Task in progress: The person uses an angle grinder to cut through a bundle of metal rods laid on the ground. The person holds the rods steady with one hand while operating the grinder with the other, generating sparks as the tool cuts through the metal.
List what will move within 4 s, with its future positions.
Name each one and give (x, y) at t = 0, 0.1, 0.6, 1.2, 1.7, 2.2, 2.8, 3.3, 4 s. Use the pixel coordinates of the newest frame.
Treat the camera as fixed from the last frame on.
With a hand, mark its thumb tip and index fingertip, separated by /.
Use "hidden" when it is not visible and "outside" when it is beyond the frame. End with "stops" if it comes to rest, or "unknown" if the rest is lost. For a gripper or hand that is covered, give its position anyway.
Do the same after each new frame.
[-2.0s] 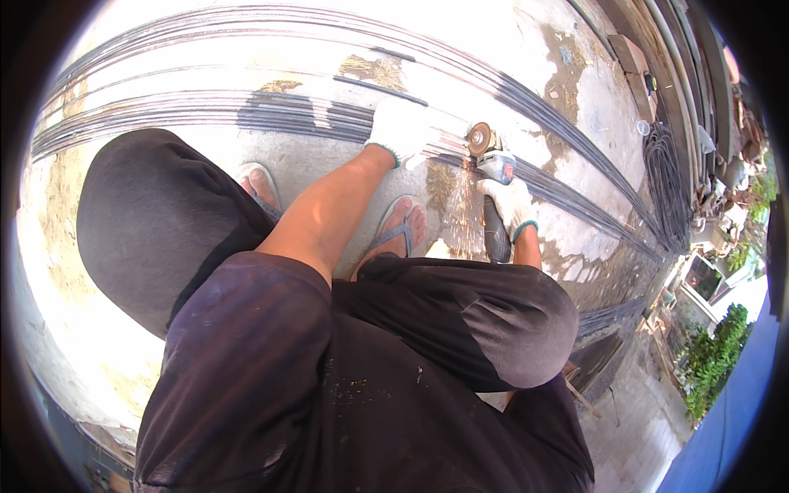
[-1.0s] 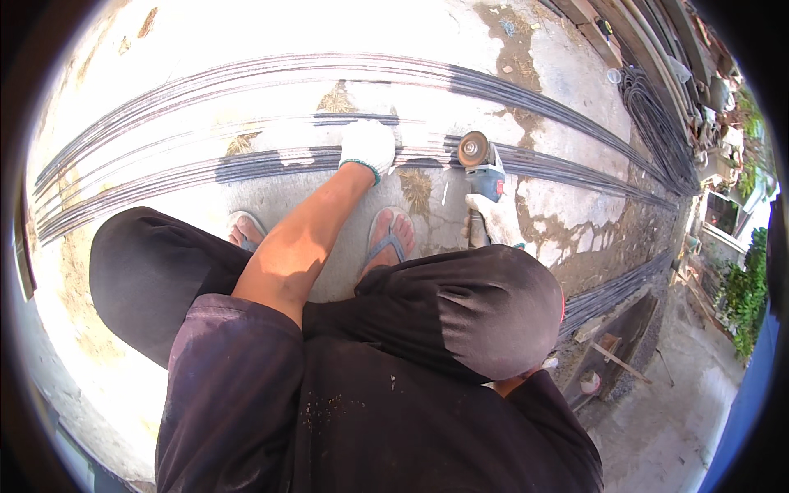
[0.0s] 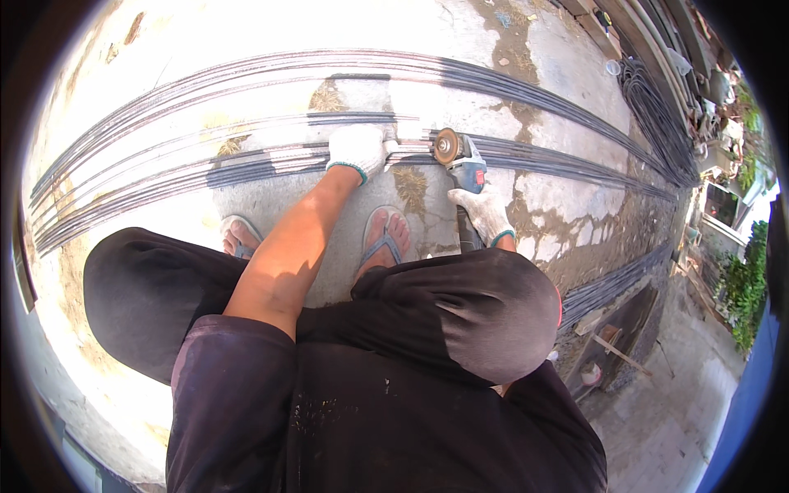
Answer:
angle grinder: (467, 176) (467, 175) (463, 175) (462, 163) (461, 162) (471, 167) (472, 166) (466, 162) (463, 160)
bundle of long metal rods: (357, 150) (360, 150) (360, 153) (364, 149) (367, 148) (377, 146) (378, 144) (368, 147) (366, 149)
right hand: (454, 196)/(462, 195) (451, 194)/(460, 196) (448, 194)/(460, 197) (450, 184)/(456, 185) stops

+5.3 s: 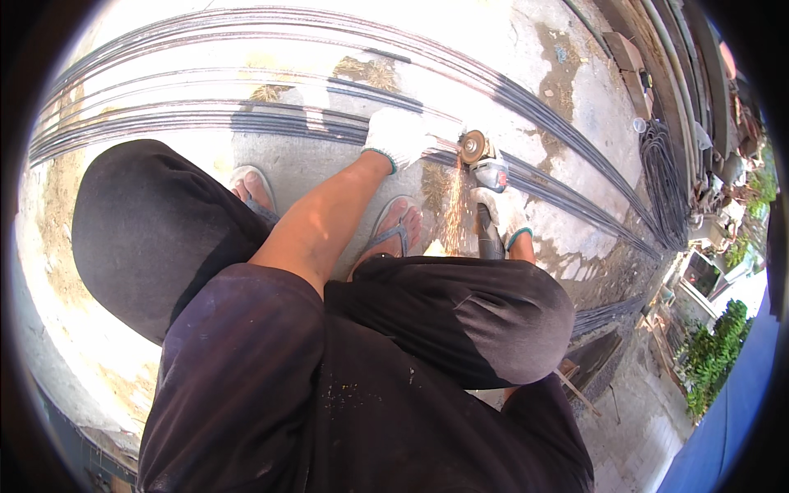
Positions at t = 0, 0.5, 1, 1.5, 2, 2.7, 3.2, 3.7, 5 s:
angle grinder: (489, 176) (491, 173) (491, 176) (490, 173) (493, 177) (489, 173) (490, 179) (498, 191) (503, 194)
right hand: (476, 192)/(482, 194) (477, 190)/(484, 187) (477, 194)/(483, 195) (476, 191)/(487, 188) (478, 193)/(486, 194) (476, 189)/(485, 188) (474, 196)/(482, 198) (485, 200)/(488, 203) (485, 206)/(491, 207)

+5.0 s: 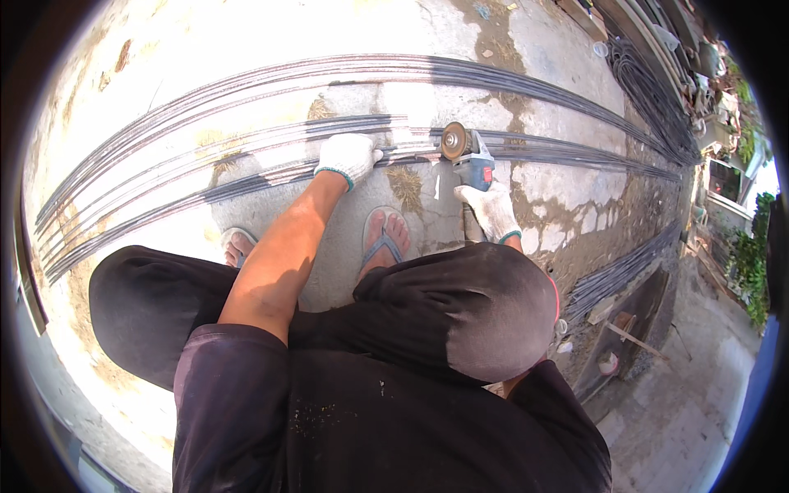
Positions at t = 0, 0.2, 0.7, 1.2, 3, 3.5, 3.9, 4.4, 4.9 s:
angle grinder: (475, 171) (458, 175) (458, 175) (457, 171) hidden hidden hidden (458, 156) (459, 161)
left hand: (378, 154)/(367, 153) (386, 158)/(367, 150) (390, 157)/(372, 151) (392, 154)/(372, 150) (395, 151)/(384, 144) (392, 151)/(382, 145) (392, 151)/(385, 143) (394, 146)/(387, 142) (394, 143)/(387, 139)
right hand: (461, 190)/(469, 188) (444, 195)/(456, 196) stops

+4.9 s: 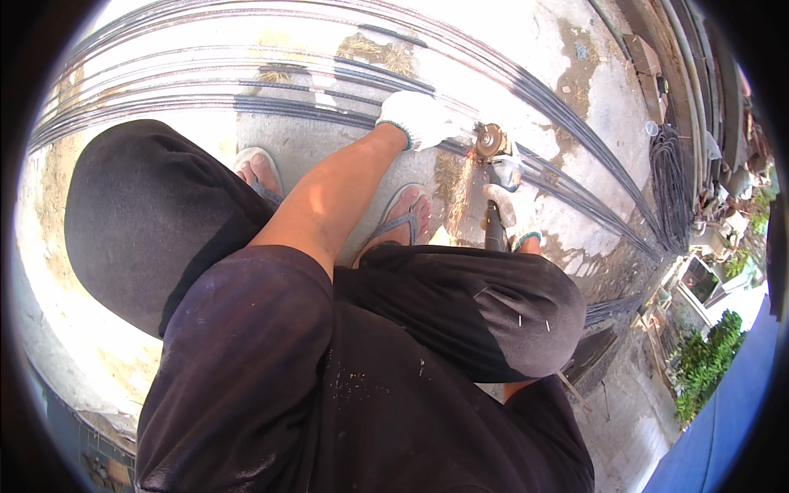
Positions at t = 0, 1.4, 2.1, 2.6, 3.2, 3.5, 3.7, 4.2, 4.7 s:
angle grinder: (503, 171) (502, 164) (503, 166) (504, 168) (504, 169) (501, 180) (529, 193) (533, 212) (518, 199)
left hand: (454, 128)/(445, 119) (448, 132)/(427, 132) (447, 119)/(434, 113) (444, 118)/(433, 110) (446, 121)/(434, 111) (441, 115)/(431, 112) (458, 121)/(452, 111) (430, 135)/(422, 130) (452, 145)/(423, 139)
right hand: (486, 190)/(493, 193) (487, 181)/(494, 181) (489, 182)/(497, 181) (488, 182)/(496, 181) (489, 183)/(496, 187) (489, 190)/(492, 192) (513, 201)/(511, 204) (518, 218)/(515, 221) (498, 209)/(501, 205)

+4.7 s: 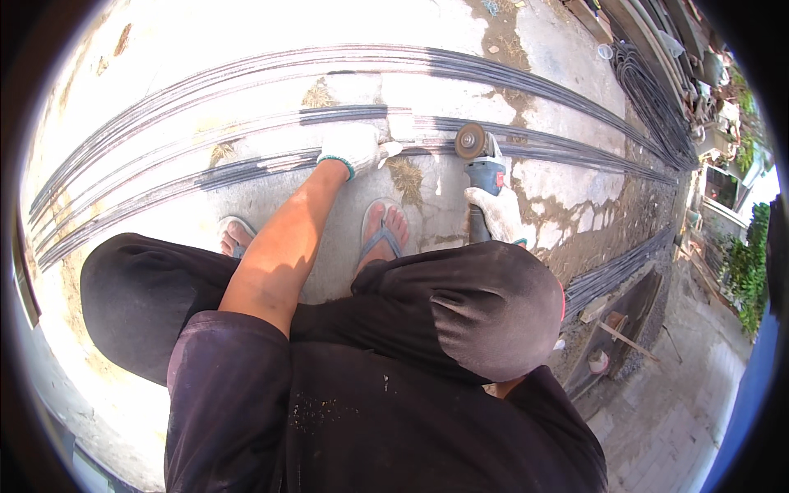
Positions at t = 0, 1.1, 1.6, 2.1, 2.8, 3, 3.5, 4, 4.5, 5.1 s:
angle grinder: (486, 175) (484, 179) (471, 177) (459, 175) (458, 175) (460, 175) (461, 177) (458, 176) (458, 167) (464, 169)
left hand: (399, 150)/(374, 156) (392, 156)/(375, 152) (395, 146)/(372, 156) (397, 146)/(373, 152) (396, 145)/(373, 147) (399, 144)/(376, 147) (397, 145)/(376, 146) (396, 146)/(377, 145) (397, 146)/(380, 142) (399, 141)/(389, 134)
right hand: (467, 192)/(473, 187) (471, 193)/(472, 194) (452, 193)/(459, 185) (443, 197)/(456, 194) (447, 195)/(459, 191) (449, 194)/(460, 194) (446, 198)/(457, 200) (444, 196)/(454, 198) (445, 187)/(453, 187) (450, 188)/(457, 188)

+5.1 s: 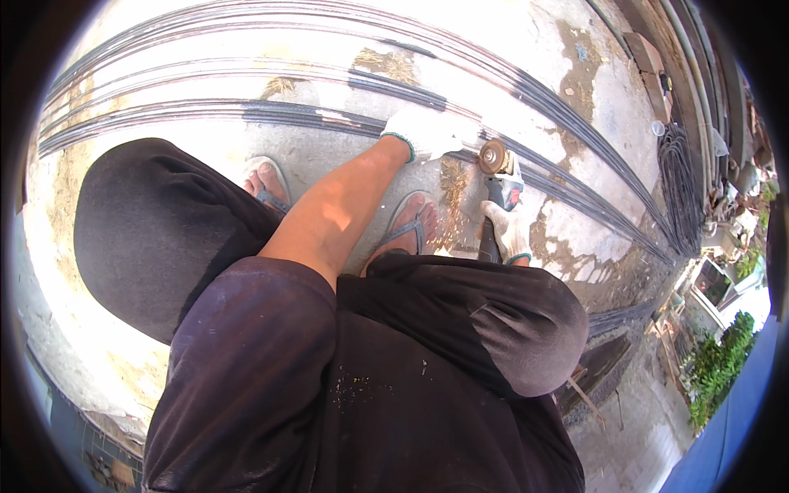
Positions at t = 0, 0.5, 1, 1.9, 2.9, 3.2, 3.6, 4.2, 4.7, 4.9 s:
left hand: (457, 142)/(447, 131) (456, 139)/(440, 133) (453, 140)/(434, 135) (455, 143)/(441, 135) (455, 143)/(440, 136) (454, 143)/(439, 137) (452, 144)/(434, 136) (452, 151)/(438, 134) (446, 144)/(431, 132) (441, 133)/(431, 128)

